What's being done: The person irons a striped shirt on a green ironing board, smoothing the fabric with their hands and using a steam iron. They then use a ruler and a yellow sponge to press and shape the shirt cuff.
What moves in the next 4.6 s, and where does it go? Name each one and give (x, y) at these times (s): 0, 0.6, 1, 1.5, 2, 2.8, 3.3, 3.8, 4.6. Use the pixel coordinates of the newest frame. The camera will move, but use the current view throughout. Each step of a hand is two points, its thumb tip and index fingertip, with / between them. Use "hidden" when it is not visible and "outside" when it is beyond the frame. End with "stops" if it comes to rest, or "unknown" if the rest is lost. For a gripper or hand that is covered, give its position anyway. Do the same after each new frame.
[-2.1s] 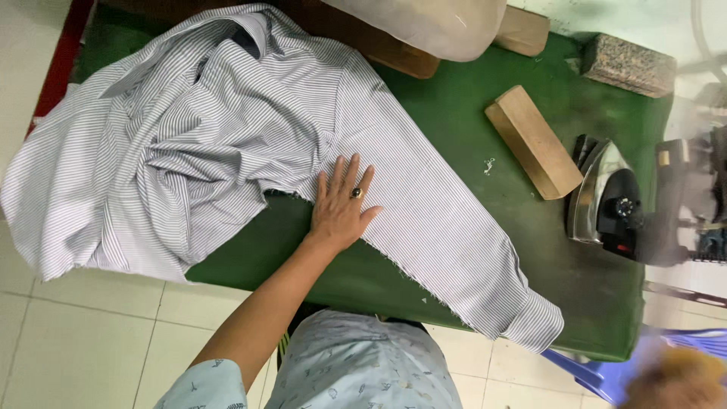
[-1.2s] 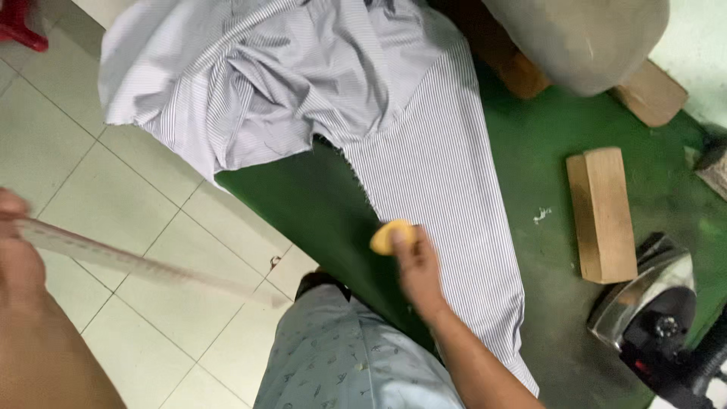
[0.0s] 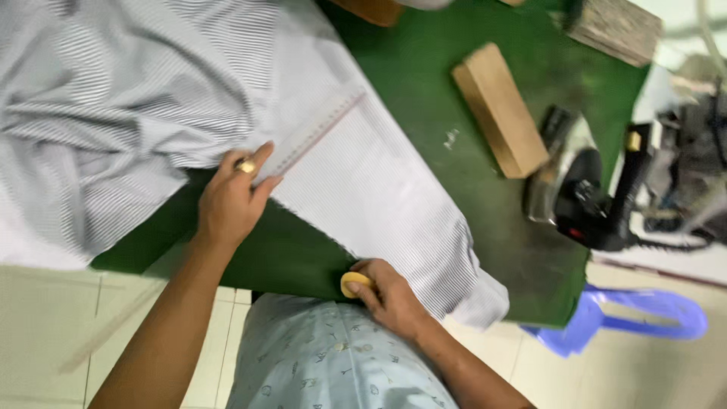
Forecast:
long clear ruler: (227, 222) (276, 197) (279, 192) stops
yellow tailor's chalk: (356, 284) (447, 279) (499, 276) hidden hidden hidden hidden (534, 347) (505, 336)
left hand: (282, 186)/(274, 152) (364, 183)/(370, 163) (453, 285)/(447, 250) (459, 304)/(453, 256) (458, 301)/(454, 257) (448, 326)/(444, 309) (445, 316)/(440, 314) (444, 309)/(442, 308) (439, 306)/(438, 281)
right hand: (355, 286)/(361, 280) (507, 264)/(506, 272) (471, 268)/(473, 261) (479, 264)/(480, 254) (479, 266)/(484, 249) (472, 306)/(466, 299) (504, 297)/(508, 292) (502, 323)/(494, 314) (479, 320)/(475, 273)

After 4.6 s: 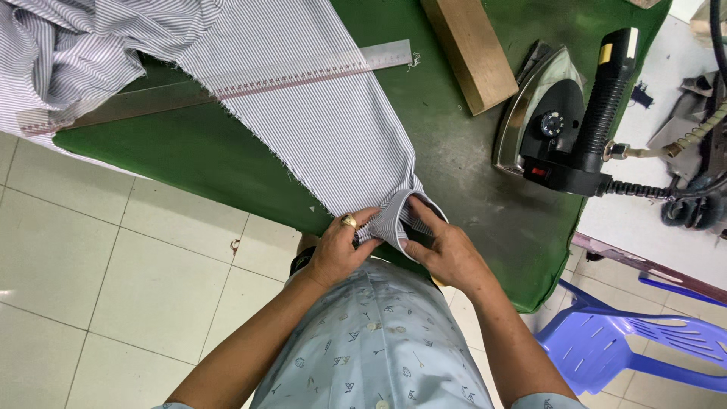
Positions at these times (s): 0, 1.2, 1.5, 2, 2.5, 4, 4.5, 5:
yellow tailor's chalk: (437, 281) (478, 259) (488, 253) stops
left hand: (378, 247)/(378, 217) (443, 269)/(440, 226) (393, 201)/(392, 205) (394, 186)/(389, 193) (365, 193)/(365, 221) (379, 266)/(380, 233) (372, 240)/(376, 240) (379, 224)/(421, 200)
right hand: (406, 254)/(413, 207) (473, 220)/(487, 232) (479, 232)/(471, 242) (388, 246)/(390, 235) (393, 231)/(393, 230) (407, 248)/(412, 259) (408, 244)/(408, 254) (405, 242)/(404, 243)

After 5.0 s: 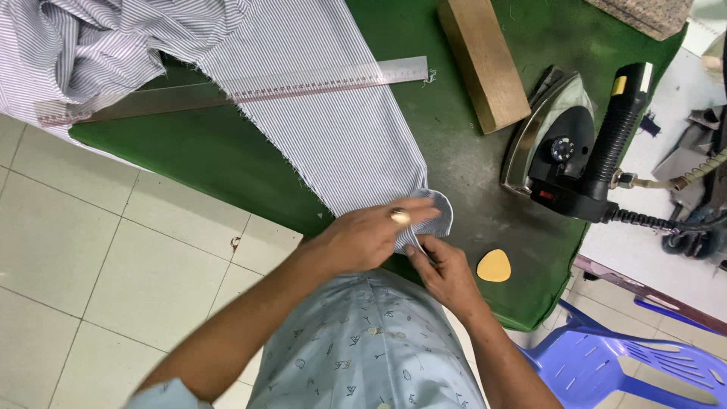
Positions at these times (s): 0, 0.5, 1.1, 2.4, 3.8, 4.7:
striped shirt: (225, 40) (238, 35) (237, 27) (234, 30) (224, 22) (235, 25)
left hand: (387, 237)/(430, 217) (391, 227)/(405, 219) (396, 186)/(391, 180) (386, 188)/(386, 192) (368, 155)/(357, 156) (393, 192)/(392, 166)
right hand: (410, 255)/(409, 256) (413, 238)/(421, 230) (390, 234)/(395, 231) (403, 217)/(402, 208) (410, 185)/(416, 177) (418, 195)/(432, 167)

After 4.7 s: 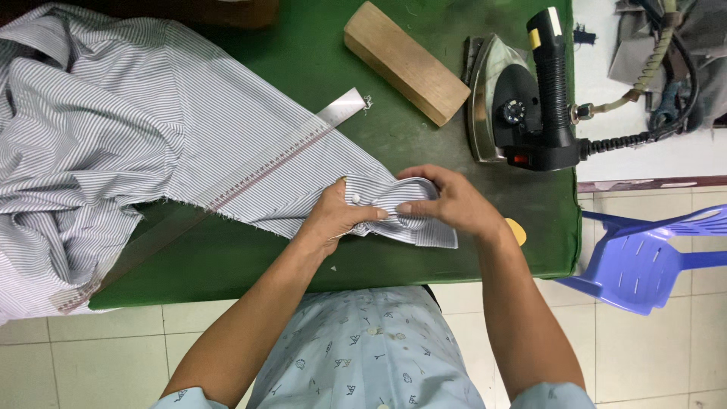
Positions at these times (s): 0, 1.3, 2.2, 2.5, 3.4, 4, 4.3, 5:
yellow tailor's chalk: (515, 233) (400, 227) (496, 229) stops
left hand: (384, 223)/(371, 200) (380, 237)/(371, 220) (344, 188)/(350, 193) (349, 190)/(354, 190) (351, 217)/(345, 199) (358, 217)/(349, 198) (355, 228)/(351, 205) (346, 233)/(344, 204)
right hand: (407, 218)/(407, 184) (395, 239)/(407, 214) (475, 231)/(492, 221) (379, 233)/(385, 209) (366, 240)/(367, 228) (366, 226)/(373, 228) stops

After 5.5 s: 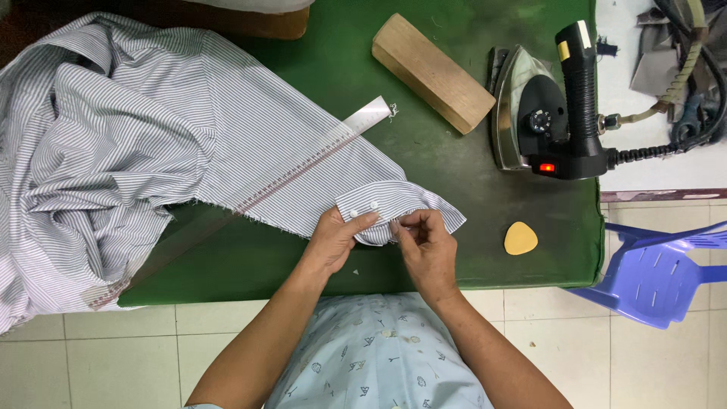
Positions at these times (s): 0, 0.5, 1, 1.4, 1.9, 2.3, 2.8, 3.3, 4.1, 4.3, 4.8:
yellow tailor's chalk: (520, 239) (520, 239) (520, 239) (520, 239) (520, 239) (512, 238) (505, 237) (406, 228) (492, 238) (519, 239) (517, 239)
left hand: (381, 222)/(374, 203) (388, 229)/(377, 202) (383, 231)/(375, 206) (391, 229)/(376, 202) (391, 228)/(374, 203) (390, 228)/(376, 203) (389, 231)/(376, 205) (394, 234)/(378, 205) (386, 236)/(373, 208) (380, 225)/(371, 204) (380, 241)/(372, 209)
right hand: (395, 230)/(408, 226) (398, 229)/(408, 223) (398, 225)/(403, 222) (396, 225)/(404, 220) (431, 218)/(432, 209) (493, 229)/(502, 223) (498, 242)/(521, 241) (402, 240)/(410, 230) (487, 251)/(495, 254) (516, 243)/(532, 242) (469, 222)/(492, 199)

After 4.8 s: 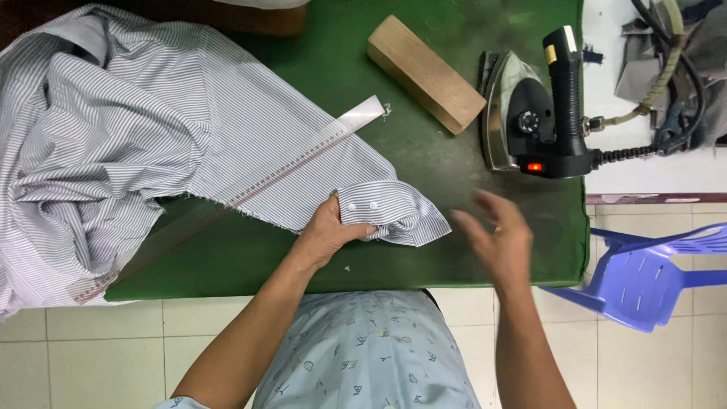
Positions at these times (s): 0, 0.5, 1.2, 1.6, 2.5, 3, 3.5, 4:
striped shirt: (201, 155) (194, 152) (184, 151) (189, 151) (193, 150) stops
left hand: (373, 236)/(366, 204) (371, 238)/(355, 222) (369, 231)/(372, 204) (376, 232)/(376, 213) (376, 234)/(378, 206) (376, 224)/(371, 205) (378, 232)/(374, 206) (366, 247)/(364, 227)
right hand: (460, 220)/(483, 197) (399, 191)/(404, 199) (381, 207)/(377, 185) (379, 214)/(377, 196) (384, 229)/(380, 198) (389, 232)/(385, 201) (391, 233)/(384, 201) (412, 249)/(415, 240)

